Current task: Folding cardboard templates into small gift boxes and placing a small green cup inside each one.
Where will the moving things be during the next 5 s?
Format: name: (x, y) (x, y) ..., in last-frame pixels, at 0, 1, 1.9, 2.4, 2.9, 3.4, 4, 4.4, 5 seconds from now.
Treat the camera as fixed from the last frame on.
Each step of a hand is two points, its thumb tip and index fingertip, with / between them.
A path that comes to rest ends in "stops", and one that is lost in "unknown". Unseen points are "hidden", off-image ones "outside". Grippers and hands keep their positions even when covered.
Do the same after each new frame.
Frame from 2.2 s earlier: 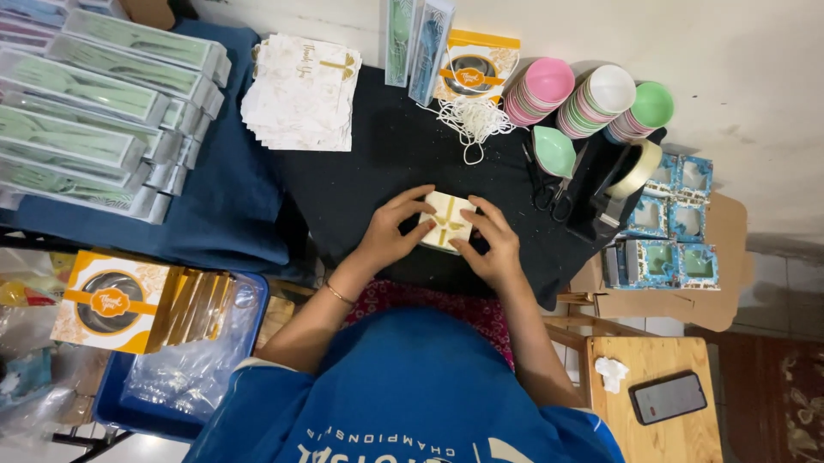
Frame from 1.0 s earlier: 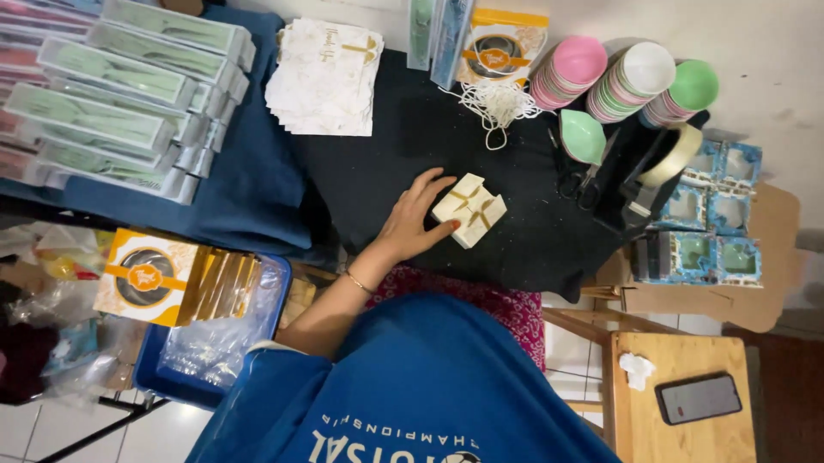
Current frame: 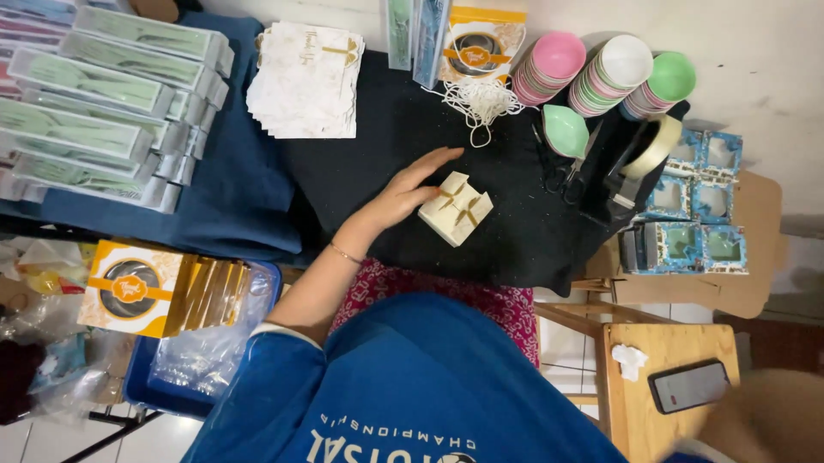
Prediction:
white gift box with gold bow: (456, 208) (454, 233) (459, 227) (458, 227) (460, 226) (459, 224) (461, 227) (464, 227) (469, 223)
left hand: (437, 191)/(459, 154) (454, 235)/(464, 223) (455, 211)/(461, 206) (454, 206)/(465, 202) (453, 209)/(459, 191) (455, 214)/(460, 194) (462, 217)/(463, 195) (467, 231)/(467, 185) (463, 224)/(465, 186)
right hand: (599, 260)/(601, 214) (474, 223)/(468, 212) (458, 231)/(464, 218) (458, 229)/(463, 215) (459, 232)/(462, 212) (459, 233)/(457, 213) (469, 225)/(459, 212) (473, 221)/(461, 214) (475, 223)/(471, 217)

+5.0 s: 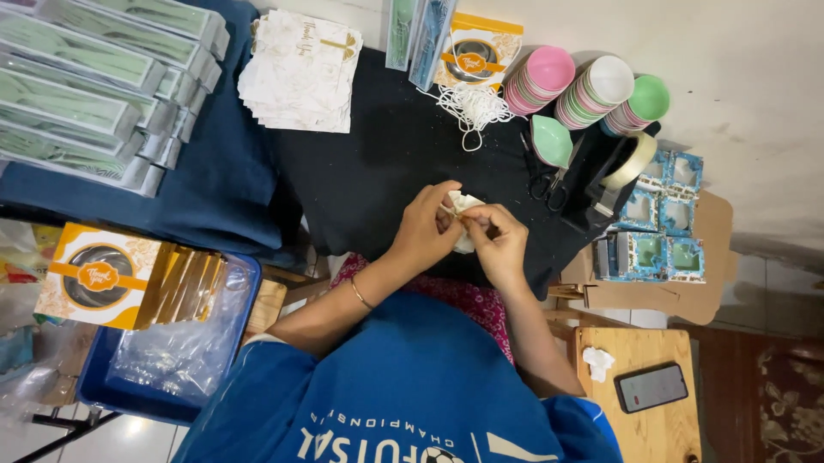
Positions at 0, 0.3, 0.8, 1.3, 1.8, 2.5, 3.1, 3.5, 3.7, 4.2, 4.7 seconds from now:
left hand: (454, 223)/(459, 185) (454, 221)/(461, 186) (453, 215)/(462, 190) (453, 214)/(463, 188) (457, 210)/(468, 182) (443, 236)/(459, 205) (441, 232)/(440, 206) (443, 245)/(447, 198) (442, 226)/(444, 179) (445, 215)/(452, 188) (446, 209)/(452, 181)
right hand: (466, 222)/(463, 216) (468, 224)/(470, 209) (465, 231)/(461, 212) (465, 233)/(462, 211) (468, 230)/(464, 213) (464, 224)/(462, 222) (469, 231)/(479, 209) (470, 211)/(476, 191) (486, 219)/(499, 193) (457, 220)/(480, 190) (455, 222)/(481, 187)

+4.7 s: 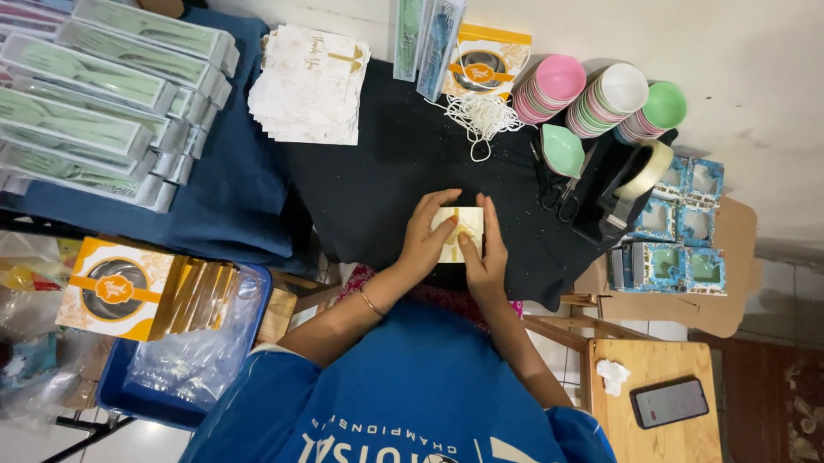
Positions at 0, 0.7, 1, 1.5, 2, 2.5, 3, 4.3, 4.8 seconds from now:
white gift box with gold bow: (457, 234) (460, 227) (473, 219) (455, 218) (466, 215) (461, 217) (461, 216) (390, 231) (71, 167)
left hand: (454, 221)/(460, 192) (452, 213)/(449, 199) (469, 251)/(453, 198) (449, 250)/(433, 192) (104, 153)/(36, 161) (86, 143)/(45, 163) (112, 135)/(57, 147) (390, 286)/(376, 217) (88, 198)/outside
right hand: (462, 234)/(489, 199) (469, 229)/(490, 199) (481, 221)/(496, 199) (471, 227)/(480, 202) (487, 223)/(485, 203) (482, 224)/(478, 204) (481, 223)/(477, 204) (395, 237)/(395, 204) (439, 232)/(443, 200)

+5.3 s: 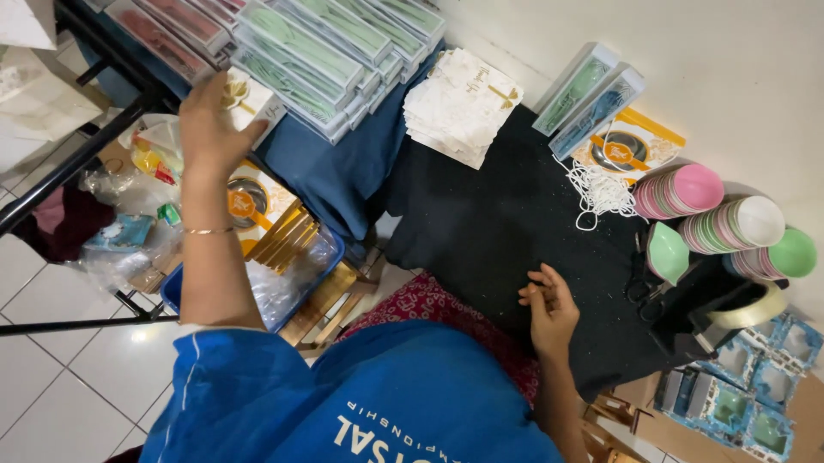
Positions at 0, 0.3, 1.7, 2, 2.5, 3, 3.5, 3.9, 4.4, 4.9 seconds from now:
white gift box with gold bow: (249, 105) (242, 96) hidden (219, 96) stops
white cardboard box template with window: (465, 105) (465, 105) (465, 105) (465, 105) (465, 105) (462, 95) (529, 135) (545, 258) (557, 239) (552, 240)
left hand: (261, 128)/(226, 79) (258, 118)/(222, 69) (521, 242)/(526, 213) (514, 236)/(520, 212) (492, 116)/(465, 66) (455, 86)/(456, 91) (472, 126)/(484, 121) (532, 225)/(539, 220) (512, 201)/(532, 209) (519, 212)/(541, 209)
right hand: (532, 289)/(544, 266) (531, 289)/(543, 267) (551, 305)/(569, 279) (538, 235)/(554, 209) (524, 236)/(537, 215) (524, 235)/(535, 216) (542, 237)/(553, 220) (581, 262)/(596, 248) (596, 256)/(619, 249) (590, 261)/(599, 240)

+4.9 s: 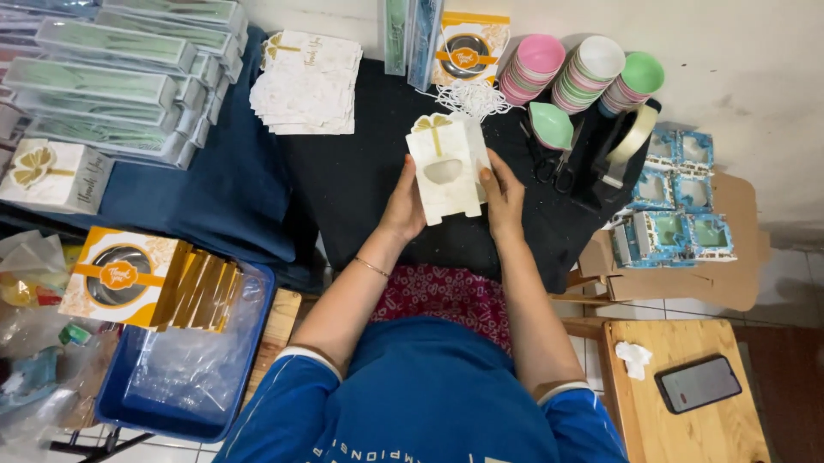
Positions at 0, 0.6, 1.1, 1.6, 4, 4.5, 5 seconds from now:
white cardboard box template with window: (447, 167) (469, 173) (466, 173) (441, 176) stops
nested green and pink leaf-shaped cups: (550, 125) (550, 125) (550, 125) (550, 125) (550, 125) (550, 125) (530, 149)
left hand: (407, 156)/(429, 149) (445, 160)/(433, 140) (447, 178)/(430, 143) (401, 170)/(421, 163) stops
right hand: (484, 169)/(486, 150) (484, 185)/(499, 149) (488, 188)/(498, 148) (509, 168)/(501, 148) (731, 99)/(737, 69) (554, 153)/(547, 146) (533, 168)/(534, 168)

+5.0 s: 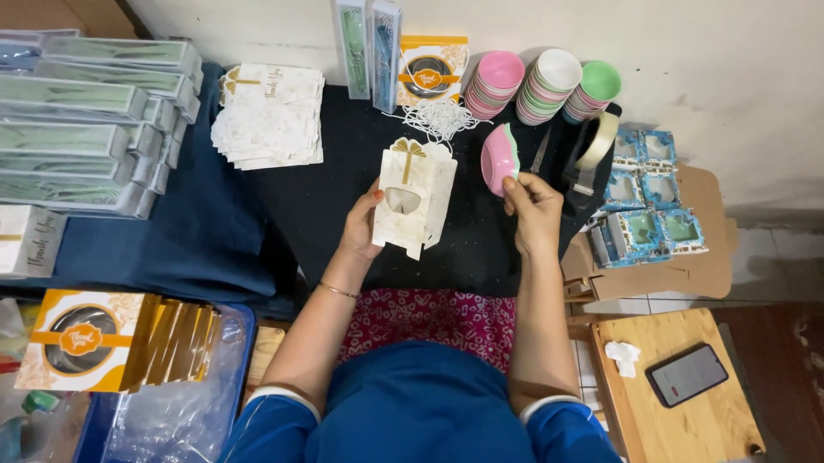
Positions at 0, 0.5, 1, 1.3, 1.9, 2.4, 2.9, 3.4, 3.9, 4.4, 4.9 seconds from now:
nested green and pink leaf-shaped cups: (500, 159) (503, 173) (533, 166) (755, 269) (576, 181) (487, 186) (508, 174) (507, 163) (501, 169) (498, 175) (498, 175)
right hand: (505, 178)/(505, 178) (499, 199)/(505, 199) (554, 196)/(559, 197) (724, 292)/(750, 288) (570, 218)/(580, 216) (490, 212)/(495, 203) (501, 199)/(504, 202) (499, 186)/(508, 181) (496, 195)/(494, 193) (607, 211)/(634, 201) (616, 238)/(654, 227)

